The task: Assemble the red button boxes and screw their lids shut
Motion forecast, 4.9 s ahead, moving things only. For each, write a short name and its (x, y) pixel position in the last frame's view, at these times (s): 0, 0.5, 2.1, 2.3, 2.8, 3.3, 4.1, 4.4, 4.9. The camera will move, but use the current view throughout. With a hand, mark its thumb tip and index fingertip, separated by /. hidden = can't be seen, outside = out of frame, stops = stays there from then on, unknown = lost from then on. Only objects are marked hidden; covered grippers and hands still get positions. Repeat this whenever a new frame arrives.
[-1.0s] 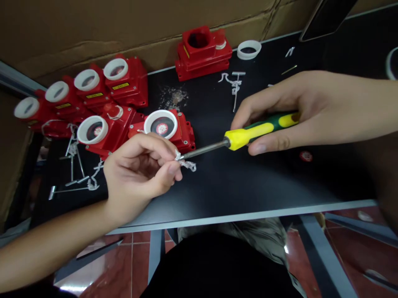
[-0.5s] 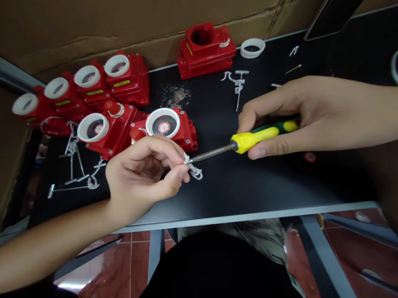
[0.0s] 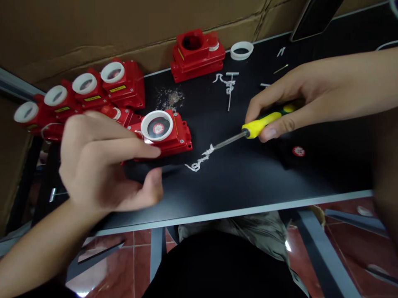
yellow and green screwdriver: (256, 127) (242, 127) hidden (241, 121) (241, 115) (237, 118) stops
short white cord with screw: (200, 161) (197, 156) hidden (196, 153) (196, 150) (194, 152) (197, 154) stops
left hand: (175, 173)/(167, 148) (177, 158)/(170, 113) (181, 165)/(160, 115) (179, 160)/(155, 112) (178, 151)/(158, 109) (176, 147)/(161, 110) stops
right hand: (254, 139)/(246, 134) (232, 134)/(245, 136) unknown

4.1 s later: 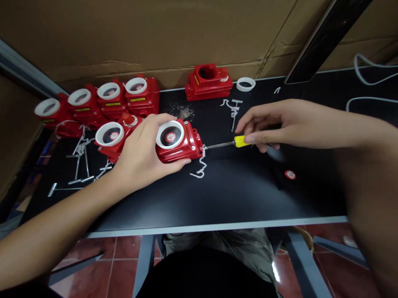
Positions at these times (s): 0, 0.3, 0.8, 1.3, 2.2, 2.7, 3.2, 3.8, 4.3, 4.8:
short white cord with screw: (201, 165) (201, 165) (203, 163) (204, 162) (205, 158) (204, 155) (205, 153) (206, 152) stops
right hand: (238, 143)/(237, 139) (238, 152)/(237, 138) (237, 150)/(236, 137) (235, 151)/(236, 137) (237, 156)/(234, 138) (236, 154)/(232, 137) (236, 155)/(231, 136) (235, 148)/(232, 136) (236, 147)/(226, 131) (236, 145)/(229, 138)

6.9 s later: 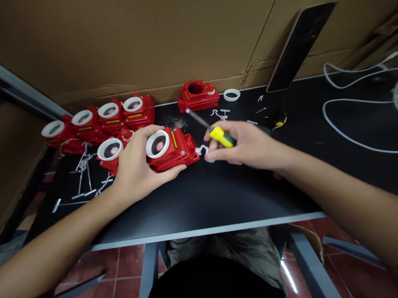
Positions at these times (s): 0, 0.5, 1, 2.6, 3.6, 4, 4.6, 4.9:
yellow and green screwdriver: (216, 133) (253, 92) (213, 140) (211, 155) stops
red button box with white-rimmed lid: (165, 151) (166, 155) (164, 162) (153, 163) stops
short white cord with screw: (203, 150) (201, 165) (201, 165) (231, 147) (244, 161) (229, 169) hidden hidden
small metal T-shaped hammer: (252, 123) (252, 123) (252, 123) (252, 123) (252, 123) (252, 123) (251, 145) (247, 144)
left hand: (180, 165)/(164, 132) (177, 167)/(172, 134) (167, 170)/(178, 151) (245, 146)/(228, 146) (250, 167)/(244, 177) (245, 171)/(232, 175) (253, 151)/(229, 164) (245, 147)/(229, 165)
right hand: (202, 162)/(208, 141) (228, 116)/(235, 100) (215, 147)/(208, 140) (235, 148)/(234, 145) (256, 174)/(255, 166) (248, 132)/(238, 139) (246, 146)/(241, 148) (253, 147)/(242, 151)

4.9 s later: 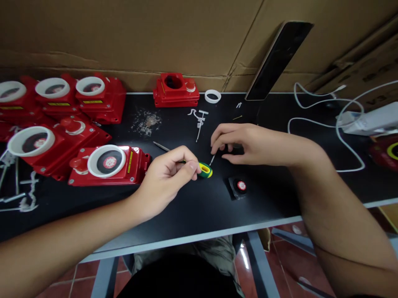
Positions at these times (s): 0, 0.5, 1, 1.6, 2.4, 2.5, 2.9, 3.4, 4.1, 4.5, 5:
left hand: (210, 161)/(195, 175) (213, 162)/(199, 171) (205, 157)/(199, 173) (209, 160)/(197, 173) (211, 156)/(200, 170) (212, 157)/(200, 170) (210, 158)/(199, 171) (209, 160)/(197, 174) (213, 163)/(196, 175) (207, 164)/(202, 170) (216, 167)/(201, 168)
right hand: (224, 155)/(213, 158) (217, 150)/(212, 153) (211, 154)/(200, 161) (209, 158)/(203, 164) (211, 155)/(203, 162) (212, 154)/(202, 161) (211, 155)/(205, 160) (210, 158)/(205, 159) (208, 154)/(206, 159) (207, 157)/(225, 166) (209, 156)/(222, 164)

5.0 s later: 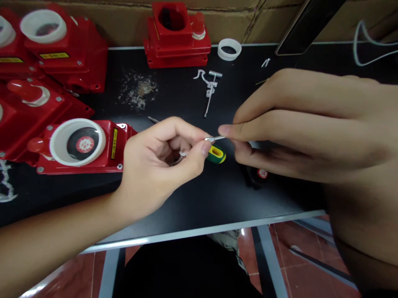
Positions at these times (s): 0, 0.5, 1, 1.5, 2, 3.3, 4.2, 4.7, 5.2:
short white cord with screw: (185, 153) (189, 154) (188, 153) (183, 157) (178, 157) (203, 159) (184, 172) hidden hidden
small metal T-shaped hammer: (221, 137) (215, 142) (218, 145) (220, 149) (218, 150) (220, 146) (239, 124) (206, 160) (202, 179)
left hand: (238, 151)/(213, 153) (237, 157)/(203, 158) (216, 152)/(208, 153) (209, 156)/(205, 162) (204, 153)/(196, 165) (209, 159)/(203, 148) (196, 163)/(201, 174) unknown
right hand: (224, 134)/(241, 146) (224, 133)/(238, 148) (230, 139)/(240, 147) (240, 143)/(238, 148) (236, 148)/(250, 155) (236, 140)/(242, 148) (245, 124)/(243, 137) (210, 165)/(198, 175) (209, 172)/(192, 187)

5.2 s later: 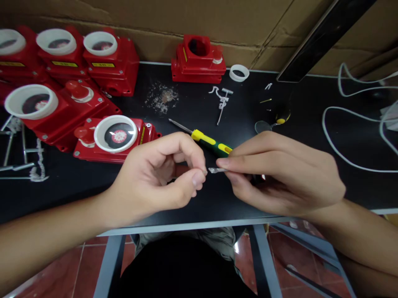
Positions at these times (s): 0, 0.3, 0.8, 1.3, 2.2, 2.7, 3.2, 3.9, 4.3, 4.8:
short white cord with screw: hidden hidden hidden hidden (192, 172) (196, 171) (202, 169) (212, 164) (216, 161) (203, 157)
small metal T-shaped hammer: (221, 170) (218, 171) (217, 170) (221, 161) (209, 172) (209, 167) (197, 170) (215, 177) (231, 183) hidden
left hand: (226, 183)/(198, 179) (224, 178)/(201, 177) (220, 176)/(200, 179) (228, 170)/(211, 171) (196, 170)/(203, 177) (200, 165)/(199, 171) (207, 166)/(195, 174) (218, 182)/(209, 189) (212, 181)/(212, 192) (198, 161)/(211, 168)
right hand: (226, 166)/(214, 174) (224, 166)/(216, 177) (220, 166)/(214, 172) (237, 169)/(228, 170) (227, 178)/(225, 180) (221, 166)/(228, 172) (207, 169)/(211, 173) (203, 193)/(216, 195) (217, 152)/(211, 153) (209, 173)/(211, 174)

